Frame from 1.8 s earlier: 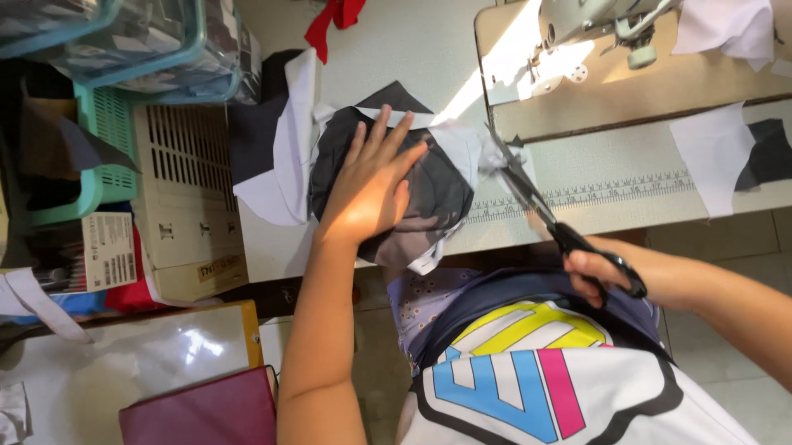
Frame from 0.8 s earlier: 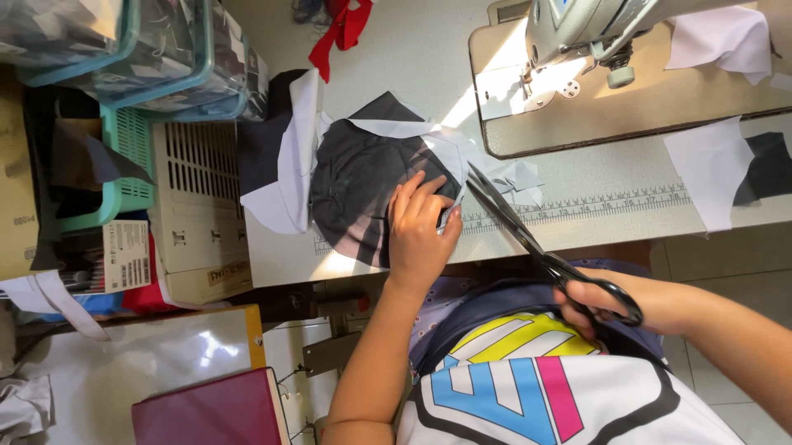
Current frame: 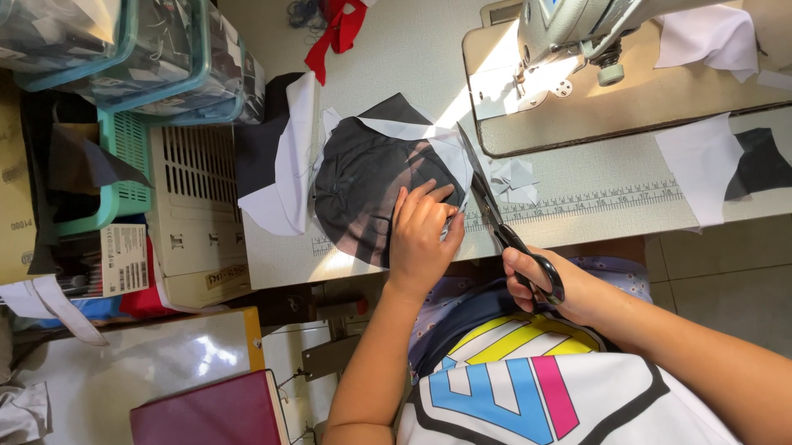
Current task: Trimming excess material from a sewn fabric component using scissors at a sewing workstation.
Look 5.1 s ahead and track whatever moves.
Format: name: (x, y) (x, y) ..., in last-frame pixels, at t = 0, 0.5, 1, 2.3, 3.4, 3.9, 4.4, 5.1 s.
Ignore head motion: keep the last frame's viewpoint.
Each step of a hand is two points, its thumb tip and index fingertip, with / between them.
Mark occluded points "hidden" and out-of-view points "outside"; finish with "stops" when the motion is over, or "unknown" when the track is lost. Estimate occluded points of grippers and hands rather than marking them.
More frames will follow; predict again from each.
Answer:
black-handled scissors: (505, 231) (505, 236) (543, 253) (535, 251) (526, 242) (530, 252) (501, 236) (507, 239)
left hand: (461, 214)/(454, 214) (461, 216)/(454, 216) (451, 227)/(445, 229) (433, 250)/(428, 255) (429, 254)/(426, 252) (417, 214)/(419, 200) (426, 208)/(401, 170) (426, 211)/(400, 171)
right hand: (505, 251)/(506, 279) (503, 255)/(510, 289) (556, 283)/(559, 301) (547, 286)/(575, 299) (528, 266)/(550, 291) (541, 287)/(561, 301) (495, 261)/(512, 290) (508, 262)/(520, 288)

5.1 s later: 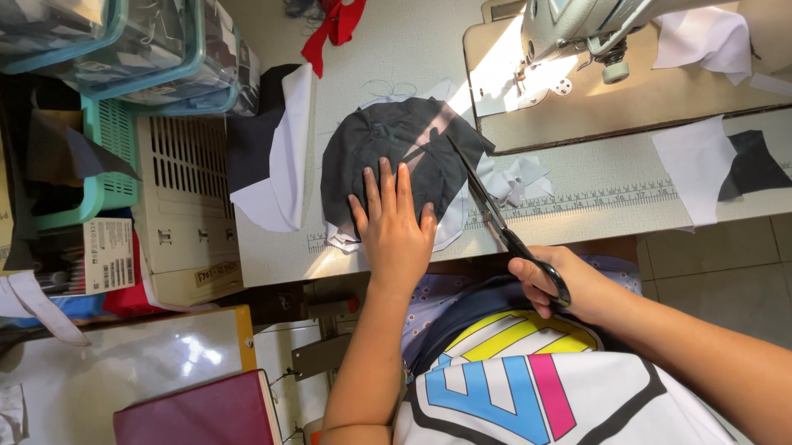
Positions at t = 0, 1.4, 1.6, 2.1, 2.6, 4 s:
right hand: (510, 260)/(522, 286) (497, 254)/(507, 277) (494, 247)/(505, 271) (516, 251)/(528, 278) (518, 266)/(531, 293) (527, 266)/(546, 287)

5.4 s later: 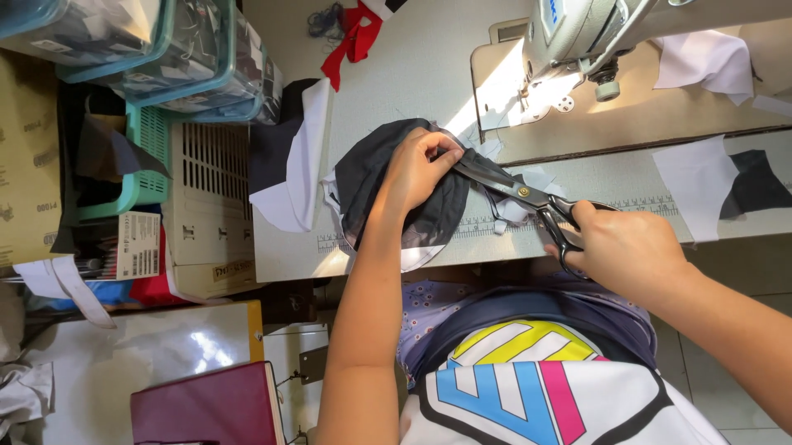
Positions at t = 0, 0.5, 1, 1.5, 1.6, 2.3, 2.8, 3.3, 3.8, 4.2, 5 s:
black-handled scissors: (538, 201) (578, 231) (545, 266) (501, 228) (501, 228) (521, 236) (547, 256) (525, 239) (532, 239) (532, 249) (528, 247)
left hand: (459, 150)/(459, 157) (450, 108)/(464, 85) (463, 220)/(445, 206) (453, 218)/(448, 217) (454, 218)/(448, 217) (435, 209)/(395, 175) (426, 217)/(395, 173) (424, 216)/(397, 169) (422, 220)/(397, 171) (434, 210)/(392, 169) (426, 219)/(396, 164)
right hand: (553, 251)/(594, 232) (578, 282)/(632, 283) (572, 297)/(573, 321) (507, 245)/(512, 275) (505, 244)/(511, 274) (522, 256)/(531, 284) (559, 284)/(570, 304) (525, 268)/(556, 287) (534, 274)/(557, 292) (539, 280)/(560, 299) (531, 279)/(563, 292)

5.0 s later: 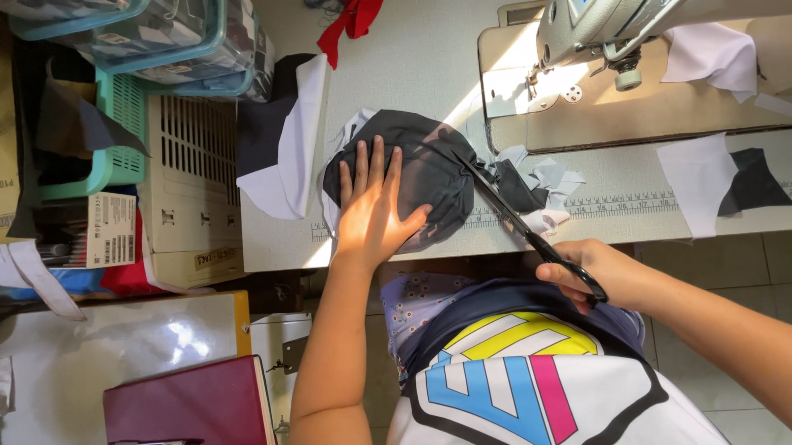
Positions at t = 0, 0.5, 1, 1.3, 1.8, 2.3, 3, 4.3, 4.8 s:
black-handled scissors: (531, 237) (513, 238) (512, 239) (519, 246) (507, 241) (511, 243) (504, 232) stops
round black and white sewn fabric piece: (398, 180) (395, 181) (396, 182) (397, 183) (397, 182) (397, 184) (395, 186) (393, 196) (391, 192)
left hand: (426, 206)/(397, 147) (442, 210)/(400, 150) (442, 216)/(404, 151) (438, 228)/(411, 154) (451, 217)/(404, 154) (450, 219)/(406, 154) (444, 227)/(412, 153) (454, 228)/(395, 158) (458, 213)/(410, 163)
right hand: (534, 269)/(564, 283) (519, 268)/(544, 294) (518, 267)/(535, 293) (524, 279)/(546, 298) (510, 269)/(522, 292) (512, 270)/(530, 295) (504, 257)/(515, 278) (509, 260)/(522, 283) (507, 253)/(526, 276)

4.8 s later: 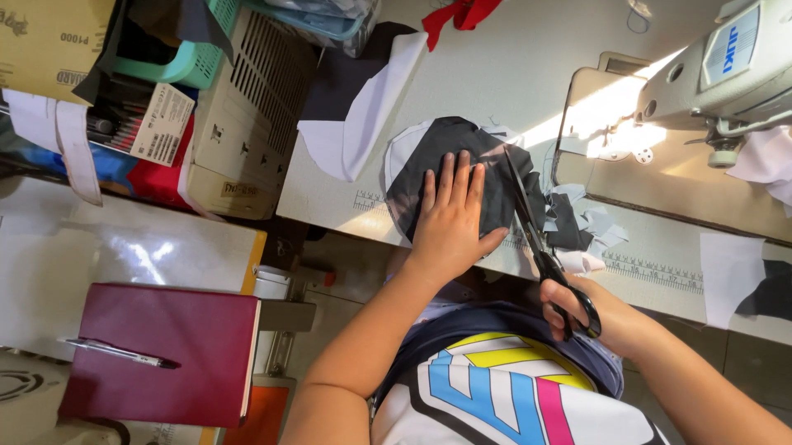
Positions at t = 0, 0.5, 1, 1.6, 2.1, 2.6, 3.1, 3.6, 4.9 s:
black-handled scissors: (542, 256) (549, 259) (543, 252) (541, 255) (544, 253) (545, 241) (558, 242) (559, 234) (580, 318)
left hand: (507, 229)/(481, 165) (504, 236)/(480, 167) (499, 246)/(488, 174) (498, 246)/(490, 177) (493, 253)/(492, 183) (491, 252)/(493, 183) (479, 257)/(489, 190) (479, 258)/(492, 193) (504, 190)/(503, 156)
right hand: (544, 281)/(552, 309) (548, 290)/(559, 319) (546, 276)/(543, 302) (533, 273)/(539, 306) (538, 272)/(539, 302) (533, 261)/(546, 291) (555, 271)/(573, 293) (540, 259)/(577, 285) (587, 360)/(586, 378)

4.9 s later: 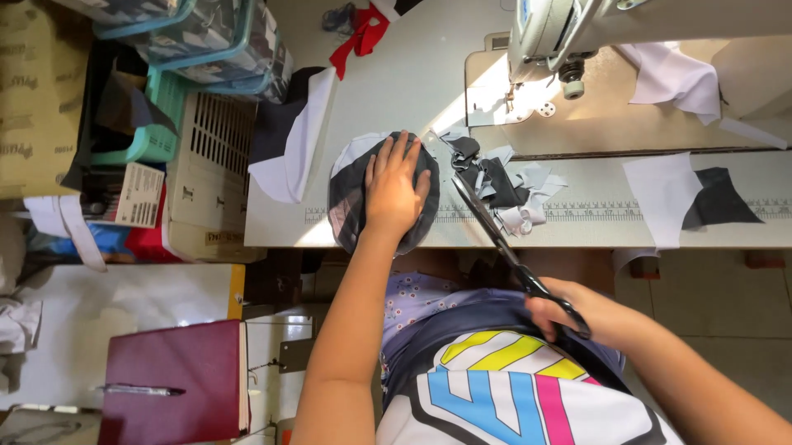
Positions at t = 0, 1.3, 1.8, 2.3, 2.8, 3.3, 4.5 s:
black-handled scissors: (517, 266) (486, 240) (472, 230) (501, 247) (515, 229) (504, 228) (516, 224)
round black and white sewn fabric piece: (384, 194) (379, 208) (379, 207) (391, 211) (409, 216) (422, 217) (428, 215)
left hand: (426, 172)/(417, 144) (423, 193)/(417, 167) (423, 192)/(414, 164) (416, 180)/(413, 154) (427, 160)/(430, 172) (435, 169)/(444, 167) (457, 169)/(460, 170)
right hand: (529, 301)/(539, 321) (479, 267)/(503, 287) (465, 262)/(492, 278) (496, 288)/(520, 296) (505, 286)/(551, 276) (497, 284)/(531, 271) (511, 277)/(550, 271)

